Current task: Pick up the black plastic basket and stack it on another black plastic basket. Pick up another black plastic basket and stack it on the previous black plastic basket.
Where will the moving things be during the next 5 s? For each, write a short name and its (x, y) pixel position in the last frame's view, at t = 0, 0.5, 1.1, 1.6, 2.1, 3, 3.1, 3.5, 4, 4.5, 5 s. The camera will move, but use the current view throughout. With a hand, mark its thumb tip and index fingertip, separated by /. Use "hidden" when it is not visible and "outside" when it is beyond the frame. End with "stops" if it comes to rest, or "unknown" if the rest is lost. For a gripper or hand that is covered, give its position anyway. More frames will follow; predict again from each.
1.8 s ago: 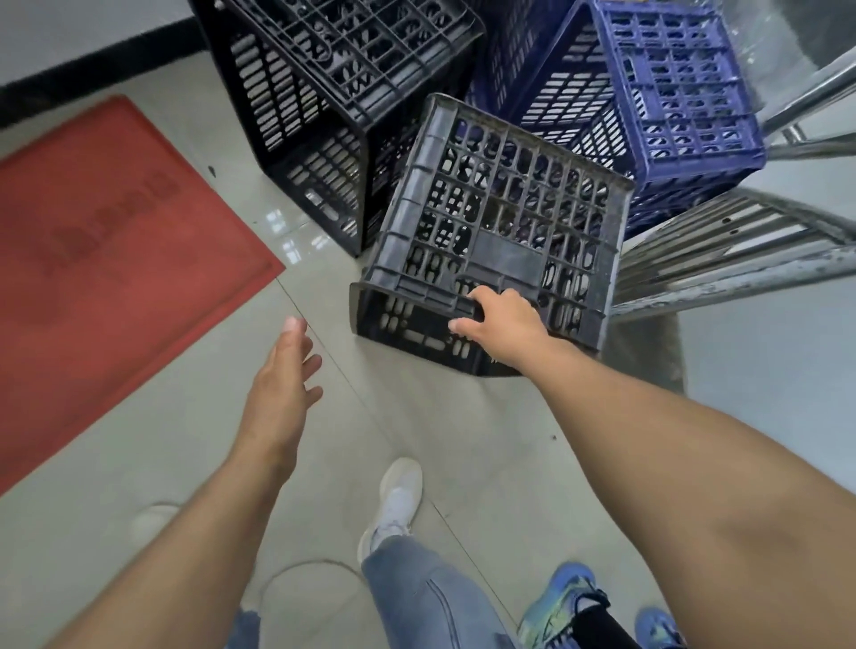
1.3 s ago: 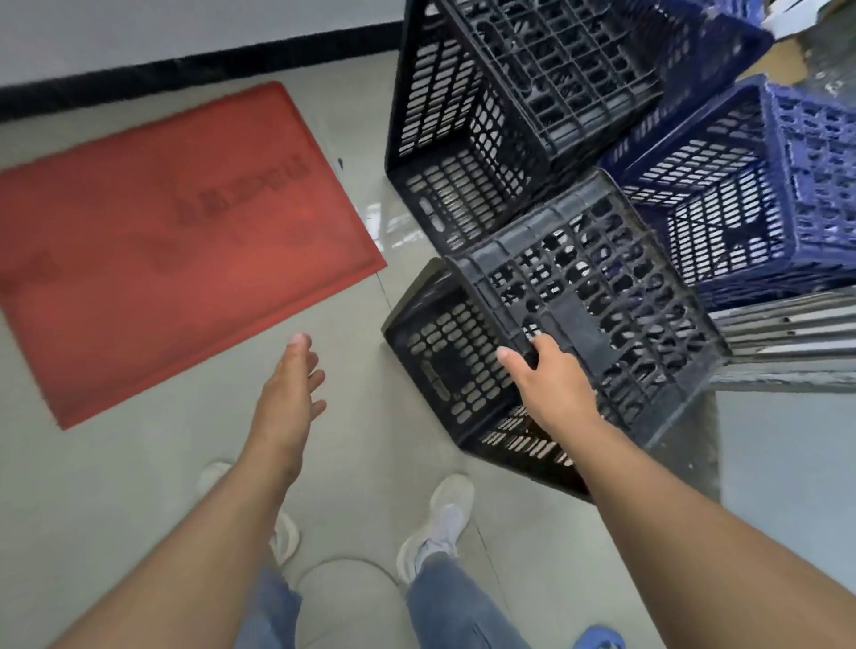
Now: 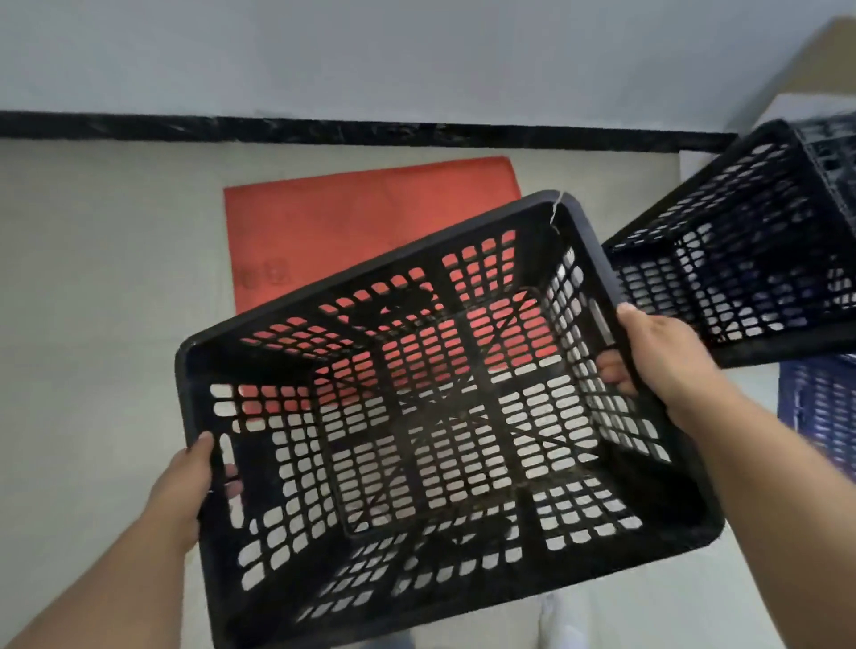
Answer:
black plastic basket: (441, 422) (225, 360) (5, 359) outside outside (7, 384) (5, 383) outside stops
left hand: (209, 432)/(225, 448) outside outside outside outside outside outside outside outside outside (113, 292)/(118, 290)
right hand: (618, 303)/(595, 334) (337, 198)/(329, 210) outside outside outside outside outside outside outside (46, 226)/(75, 243) (304, 215)/(314, 220)

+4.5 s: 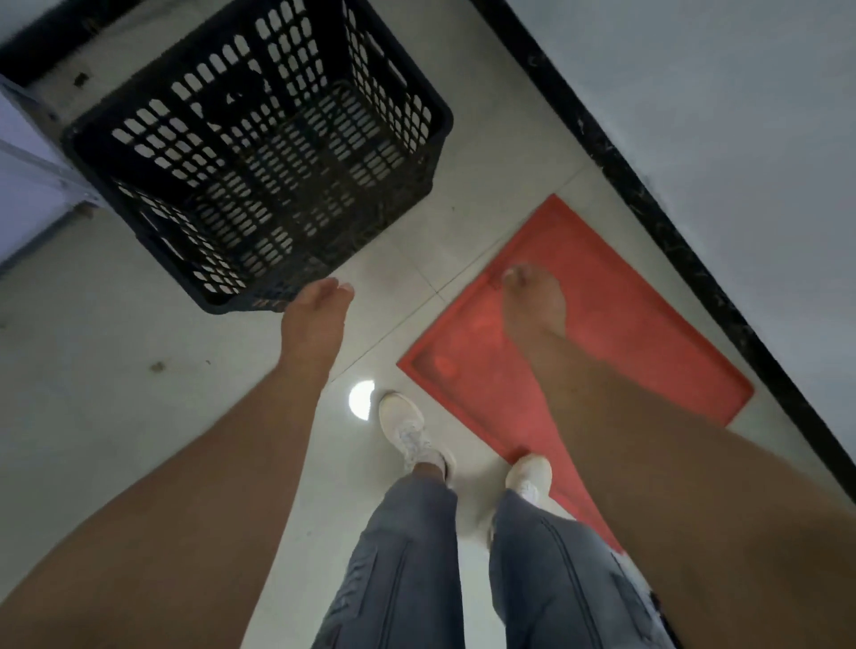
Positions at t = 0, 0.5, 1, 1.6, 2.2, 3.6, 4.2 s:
black plastic basket: hidden (770, 646) (770, 646) (770, 646) outside outside (818, 608)
left hand: (348, 284)/(346, 279) (534, 412)/(531, 403) (764, 623)/(735, 576) (816, 622)/(789, 580) outside/(824, 618) (749, 580)/(732, 555) (647, 442)/(628, 438)
right hand: (514, 272)/(504, 276) (667, 456)/(657, 443) outside outside outside outside outside

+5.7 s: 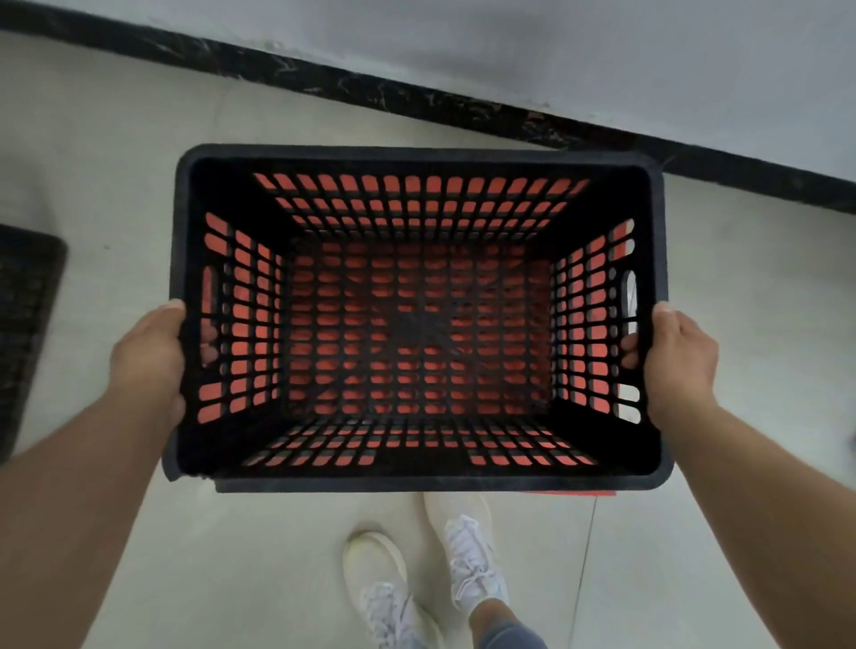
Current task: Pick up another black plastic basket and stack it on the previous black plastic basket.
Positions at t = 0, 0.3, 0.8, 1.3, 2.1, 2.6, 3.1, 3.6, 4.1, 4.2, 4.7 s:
black plastic basket: (420, 324) (379, 345) (54, 432) outside hidden outside outside outside outside outside outside
left hand: (187, 307)/(215, 318) (67, 362)/(109, 372) outside unknown
right hand: (664, 309)/(631, 324) (666, 275)/(629, 306) outside/(475, 131) unknown

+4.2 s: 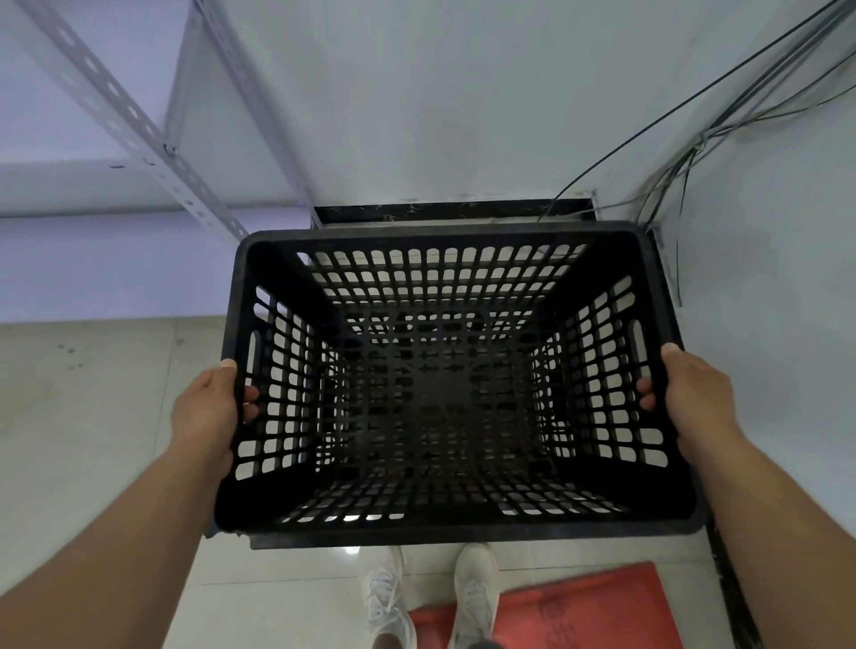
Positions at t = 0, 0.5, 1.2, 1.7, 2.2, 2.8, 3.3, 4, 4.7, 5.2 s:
left hand: (231, 361)/(251, 367) (236, 361)/(254, 367) (237, 361)/(255, 371) (255, 376)/(239, 371) (284, 540)/(294, 513) outside outside (248, 462)/(235, 438) unknown
right hand: (666, 345)/(642, 359) (670, 341)/(645, 358) (670, 332)/(641, 365) (668, 350)/(693, 340) (708, 584)/(690, 582) outside outside (699, 450)/(718, 438) (704, 450)/(707, 428) (695, 441)/(687, 430)

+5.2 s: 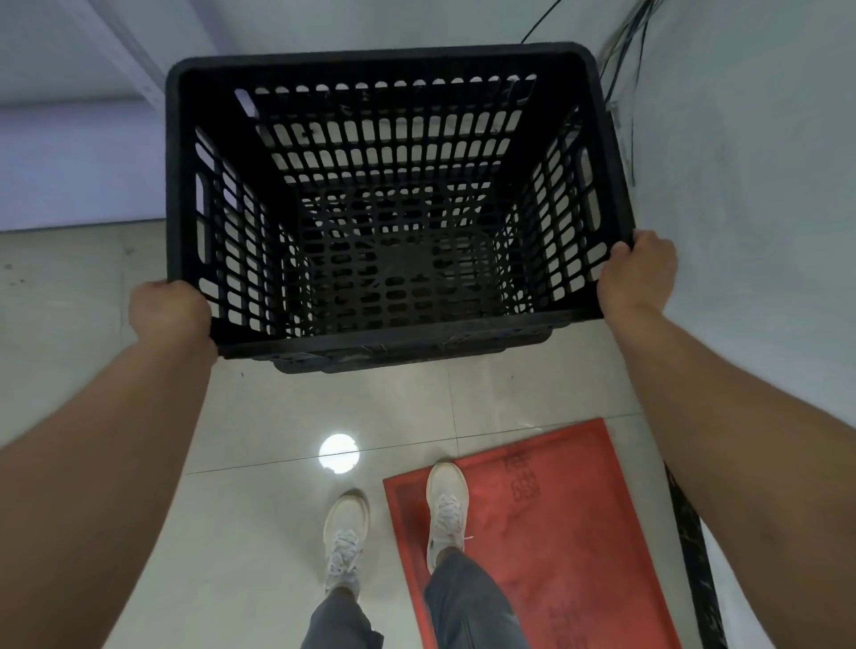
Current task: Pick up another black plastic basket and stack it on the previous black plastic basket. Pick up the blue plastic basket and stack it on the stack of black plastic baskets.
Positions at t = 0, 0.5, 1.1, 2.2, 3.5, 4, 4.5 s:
black plastic basket: (399, 211) (398, 212) (401, 217) (365, 281) hidden hidden hidden
left hand: (213, 295)/(193, 296) (178, 310)/(178, 305) (176, 306)/(175, 299) (353, 415)/(338, 339) unknown
right hand: (628, 241)/(623, 240) (623, 246)/(617, 247) (621, 242)/(627, 234) (642, 514)/(654, 496) unknown

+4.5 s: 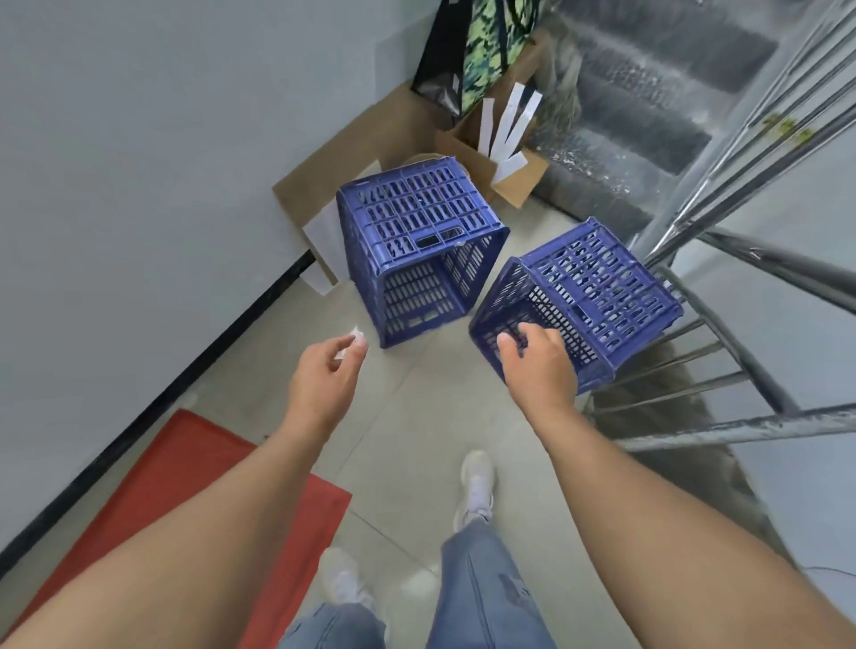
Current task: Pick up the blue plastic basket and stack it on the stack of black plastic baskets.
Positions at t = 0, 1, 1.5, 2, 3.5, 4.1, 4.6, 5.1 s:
blue plastic basket: (582, 308) (585, 299) (583, 301) (583, 302) (544, 327) (436, 408) (271, 513) (150, 604)
left hand: (360, 334)/(355, 332) (480, 300)/(467, 304) (470, 315)/(457, 324) (460, 323)/(453, 330) (436, 365)/(429, 368) (314, 483)/(333, 489) (98, 644)/(119, 643) outside
right hand: (506, 332)/(519, 324) (560, 297)/(570, 292) (546, 295)/(561, 301) (547, 296)/(563, 303) (550, 283)/(569, 293) (466, 334)/(476, 361) (304, 423)/(312, 446) (182, 493)/(194, 501)

